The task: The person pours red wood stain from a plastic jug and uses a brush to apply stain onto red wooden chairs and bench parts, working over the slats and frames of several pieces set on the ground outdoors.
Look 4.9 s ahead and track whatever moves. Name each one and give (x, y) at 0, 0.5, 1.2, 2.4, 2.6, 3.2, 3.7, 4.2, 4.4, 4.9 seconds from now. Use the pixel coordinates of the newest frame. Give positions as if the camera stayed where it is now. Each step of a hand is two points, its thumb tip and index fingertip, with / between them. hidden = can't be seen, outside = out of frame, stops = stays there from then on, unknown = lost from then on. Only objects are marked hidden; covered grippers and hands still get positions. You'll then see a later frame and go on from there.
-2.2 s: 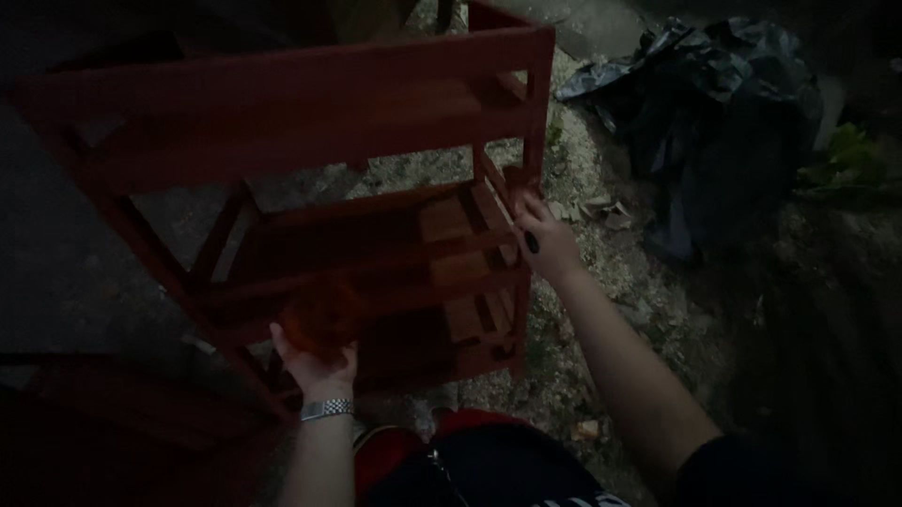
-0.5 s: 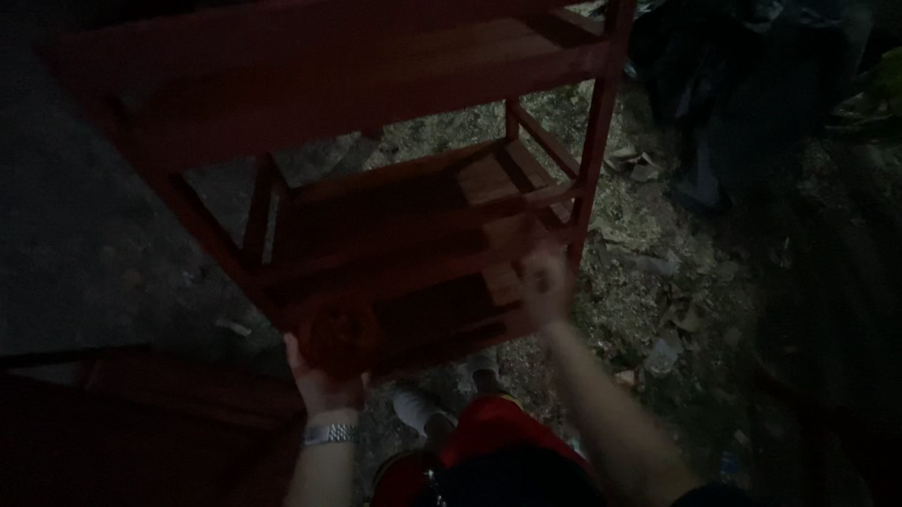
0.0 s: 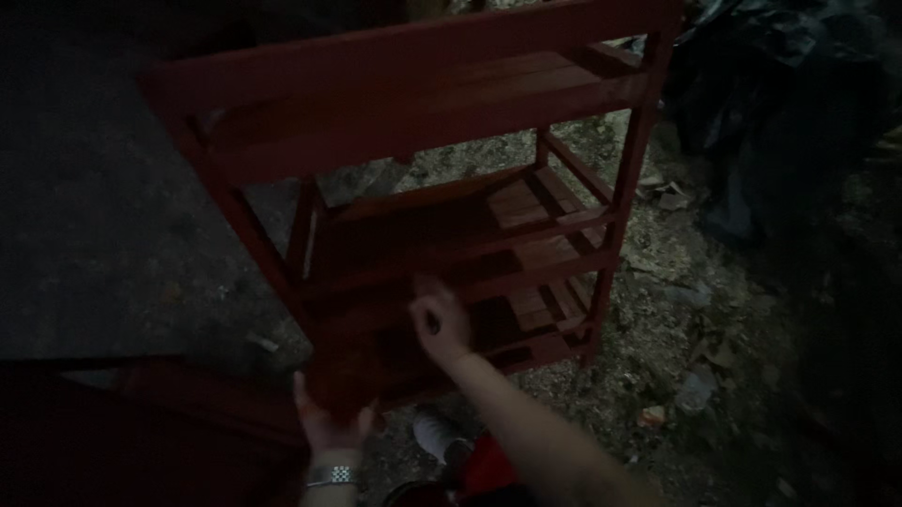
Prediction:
small round cup of red stain: (342, 377) (325, 382) (295, 396) (282, 445) (280, 450) (283, 438) (284, 433) (279, 428) (273, 436) (276, 447)
paintbrush with orange and black handle: (427, 299) (616, 253) (427, 288) (326, 314) (335, 348) (324, 323) (362, 307) (360, 308) (366, 307) (313, 323)
left hand: (297, 373)/(333, 351) (275, 387)/(315, 358) (241, 415)/(283, 388) (223, 476)/(256, 442) (217, 484)/(254, 446) (221, 469)/(255, 432) (223, 465)/(260, 428) (217, 461)/(258, 423) (211, 469)/(249, 426) (219, 482)/(251, 445)
right hand: (423, 307)/(422, 309) (593, 252)/(591, 252) (435, 306)/(433, 302) (327, 335)/(327, 334) (324, 349)/(325, 348) (321, 326)/(315, 323) (383, 318)/(367, 317) (364, 340)/(377, 301) (361, 325)/(372, 294) (314, 348)/(325, 315)

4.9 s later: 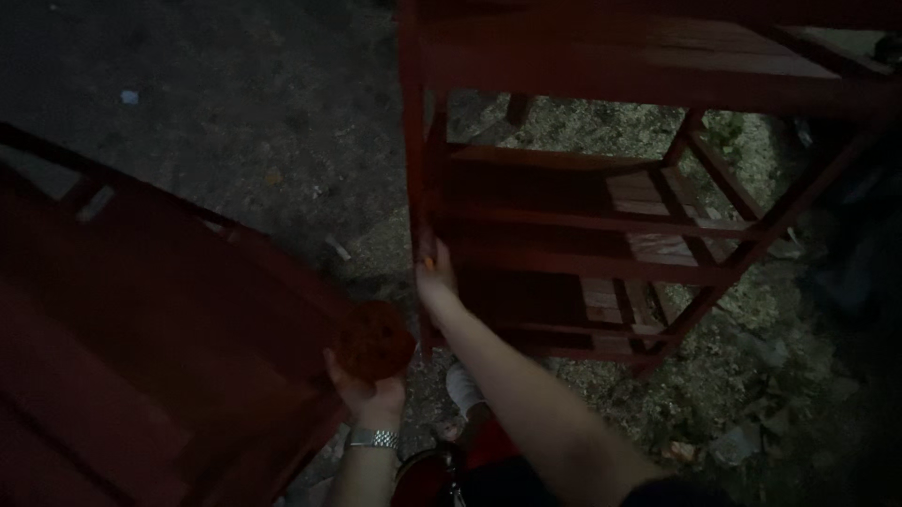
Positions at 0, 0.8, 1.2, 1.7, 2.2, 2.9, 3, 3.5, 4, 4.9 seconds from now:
small round cup of red stain: (374, 341) (397, 318) (384, 316) (462, 307) (525, 315) (446, 313) (429, 312) (402, 314) (407, 310) (395, 307)
paintbrush with orange and black handle: (427, 245) (611, 266) (443, 262) (789, 290) (658, 311) (518, 295) (576, 296) (449, 301) (557, 251) (457, 255)
left hand: (326, 350)/(350, 331) (354, 320)/(380, 302) (341, 322)/(368, 302) (431, 294)/(450, 276) (496, 306)/(507, 288) (411, 297)/(434, 287) (393, 295)/(420, 284) (360, 301)/(394, 290) (363, 295)/(398, 280) (346, 299)/(381, 287)
right hand: (423, 268)/(438, 242) (601, 270)/(604, 260) (454, 254)/(454, 239) (765, 282)/(752, 277) (646, 316)/(653, 296) (521, 307)/(522, 291) (572, 302)/(573, 290) (464, 305)/(467, 295) (552, 259)/(561, 265) (468, 260)/(471, 259)

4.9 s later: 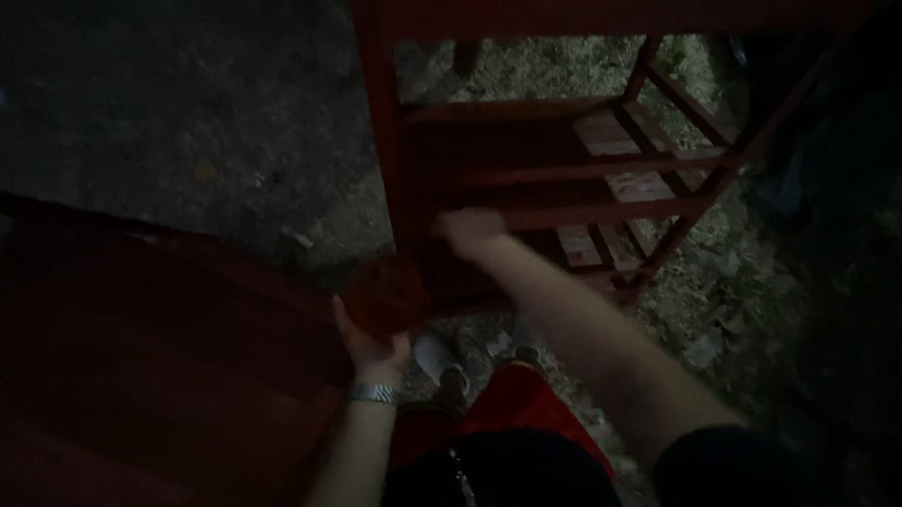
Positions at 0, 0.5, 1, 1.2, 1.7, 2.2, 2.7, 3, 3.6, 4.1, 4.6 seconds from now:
small round cup of red stain: (386, 296) (386, 304) (388, 307) (381, 304) (392, 319) (389, 316) (391, 302) (376, 318) (379, 314) (423, 298) (477, 287)
paintbrush with orange and black handle: (440, 227) (428, 216) (470, 262) (478, 262) (423, 227) (460, 218) (616, 233) (463, 266) (588, 257) (467, 276) (669, 246)
left hand: (333, 299)/(365, 277) (334, 310)/(365, 284) (332, 312)/(366, 285) (329, 311)/(363, 286) (340, 320)/(373, 295) (336, 319)/(368, 292) (342, 303)/(373, 280) (327, 325)/(351, 305) (331, 315)/(360, 296) (381, 285)/(406, 266) (442, 278)/(457, 258)
right hand: (453, 230)/(454, 229) (440, 222)/(450, 227) (475, 250)/(473, 249) (485, 250)/(475, 250) (433, 231)/(437, 217) (450, 230)/(450, 213) (604, 237)/(600, 233) (460, 270)/(457, 258) (573, 266)/(582, 249) (476, 293)/(474, 271) (654, 256)/(661, 239)

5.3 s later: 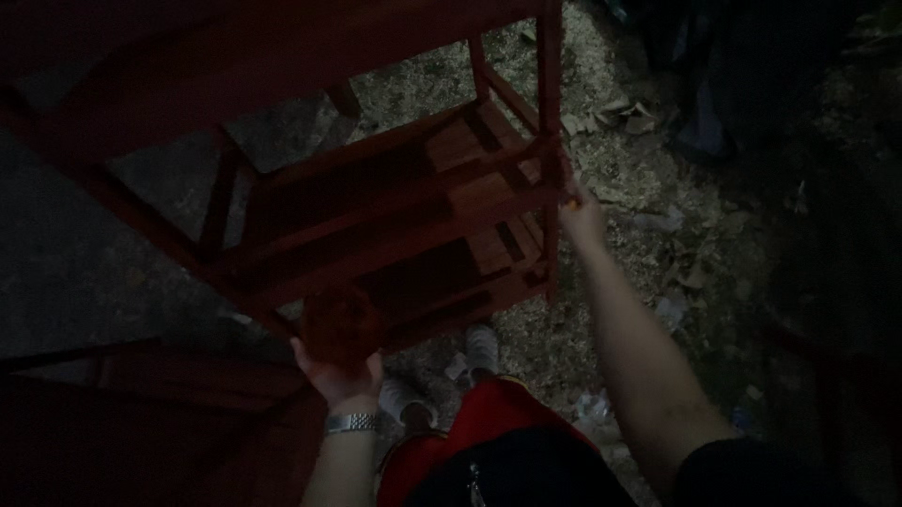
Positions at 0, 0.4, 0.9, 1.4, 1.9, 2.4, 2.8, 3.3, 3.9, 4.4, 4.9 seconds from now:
small round cup of red stain: (341, 327) (354, 340) (367, 357) (330, 391) (358, 415) (364, 426) (436, 442) (477, 496) outside hidden outside
paintbrush with orange and black handle: (569, 186) (393, 282) (581, 216) (448, 317) (415, 457) outside outside outside outside hidden outside
left hand: (291, 340)/(316, 297) (308, 356)/(329, 326) (322, 371)/(344, 339) (281, 400)/(304, 358) (301, 401)/(348, 355) (308, 403)/(344, 357) (373, 416)/(411, 365) (383, 420)/(446, 352) outside outside outside
right hand: (537, 201)/(542, 190) (424, 293)/(412, 273) (567, 248)/(567, 232) (453, 327)/(455, 312) (466, 437)/(431, 416) (476, 462)/(423, 451) (493, 463)/(470, 432) (478, 500)/(511, 357) (134, 451)/(77, 298) outside outside

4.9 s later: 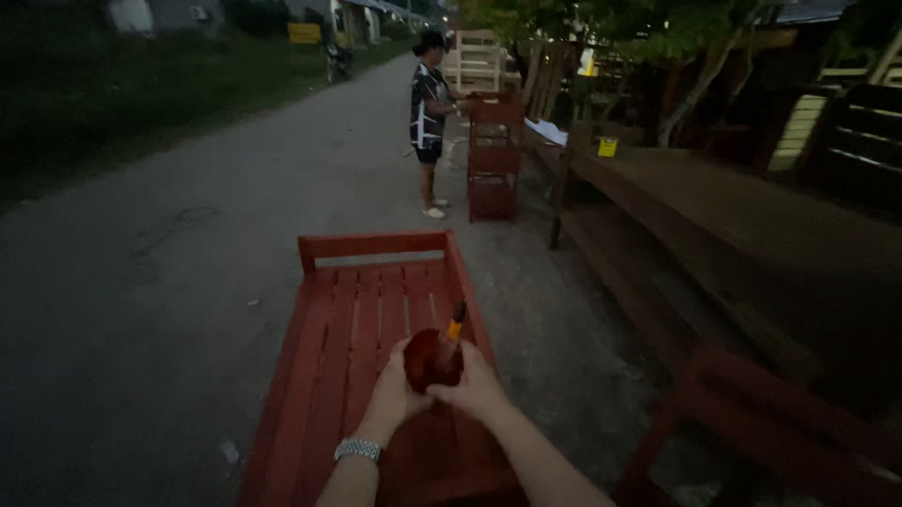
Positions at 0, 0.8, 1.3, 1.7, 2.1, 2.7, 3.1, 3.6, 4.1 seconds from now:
small round cup of red stain: (433, 362) (425, 386) (438, 403) stops
paintbrush with orange and black handle: (452, 332) (441, 362) (464, 372) stops
red wooden three-tier shelf rack: (768, 458) (768, 458) (768, 458) (768, 458) (856, 477) (775, 437) (768, 451) (809, 498) outside
left hand: (444, 390)/(422, 334) (441, 407)/(396, 344) (498, 408)/(485, 357) (664, 435)/(654, 376) (713, 425)/(691, 387) (670, 418)/(654, 390) (680, 429)/(665, 405) (683, 460)/(677, 430) outside/(703, 496)
right hand: (429, 389)/(448, 339) (453, 392)/(468, 343) (619, 412)/(656, 372) (729, 423)/(781, 390) (803, 411)/(839, 390) (775, 410)/(798, 417) (776, 426)/(804, 422) (779, 471)/(815, 464) outside

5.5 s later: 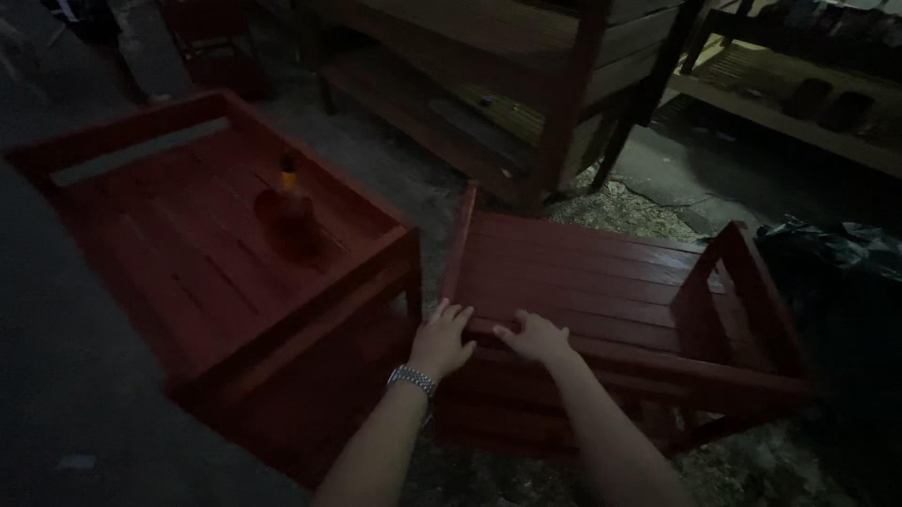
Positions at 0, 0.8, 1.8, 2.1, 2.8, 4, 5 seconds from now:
small round cup of red stain: (285, 220) (279, 216) (515, 220) (518, 249) (502, 266) (495, 277) (446, 273)
paintbrush with orange and black handle: (289, 180) (283, 184) (539, 196) (535, 226) (543, 260) (539, 249) (484, 249)
red wooden three-tier shelf rack: (613, 352) (598, 320) stops
left hand: (473, 343)/(468, 306) (327, 230)/(243, 197) (522, 253)/(478, 192) (528, 281)/(483, 225) (510, 299)/(480, 248) (508, 309)/(468, 259) (467, 296)/(408, 269)
right hand: (493, 332)/(517, 316) (445, 273)/(465, 242) (507, 255)/(520, 198) (517, 270)/(518, 230) (544, 276)/(533, 268) (540, 266)/(530, 253) (491, 269)/(473, 259)

